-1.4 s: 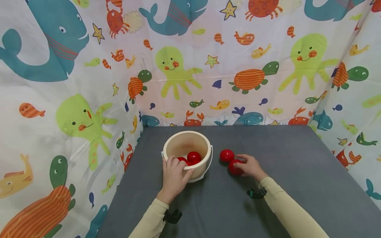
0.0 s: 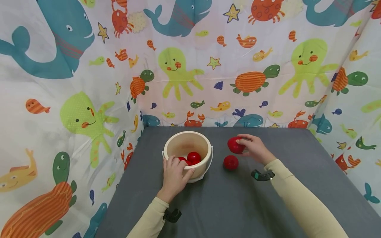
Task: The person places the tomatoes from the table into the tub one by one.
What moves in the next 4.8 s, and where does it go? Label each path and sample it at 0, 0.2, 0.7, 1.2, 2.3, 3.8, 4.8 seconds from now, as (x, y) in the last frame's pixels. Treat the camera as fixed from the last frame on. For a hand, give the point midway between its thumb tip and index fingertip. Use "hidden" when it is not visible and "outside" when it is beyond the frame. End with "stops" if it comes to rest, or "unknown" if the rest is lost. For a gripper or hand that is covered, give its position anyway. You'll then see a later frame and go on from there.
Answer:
red tomato: (236, 145) (230, 139) (209, 136) (193, 141) (188, 152) (186, 155) (186, 155)
right hand: (237, 138) (230, 132) (210, 129) (194, 134) (187, 148) (232, 127) (234, 152)

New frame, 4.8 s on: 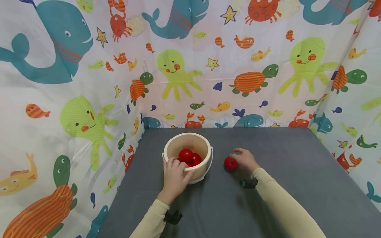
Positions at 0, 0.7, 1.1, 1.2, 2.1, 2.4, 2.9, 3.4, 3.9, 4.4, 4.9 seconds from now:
red tomato: (230, 163) (229, 163) (229, 163) (229, 163) (230, 152) (227, 143) (210, 136) (194, 143) (192, 150) (192, 151) (197, 156)
right hand: (234, 152) (230, 157) (229, 157) (229, 157) (232, 145) (228, 137) (211, 131) (194, 138) (191, 143) (191, 145) (194, 142)

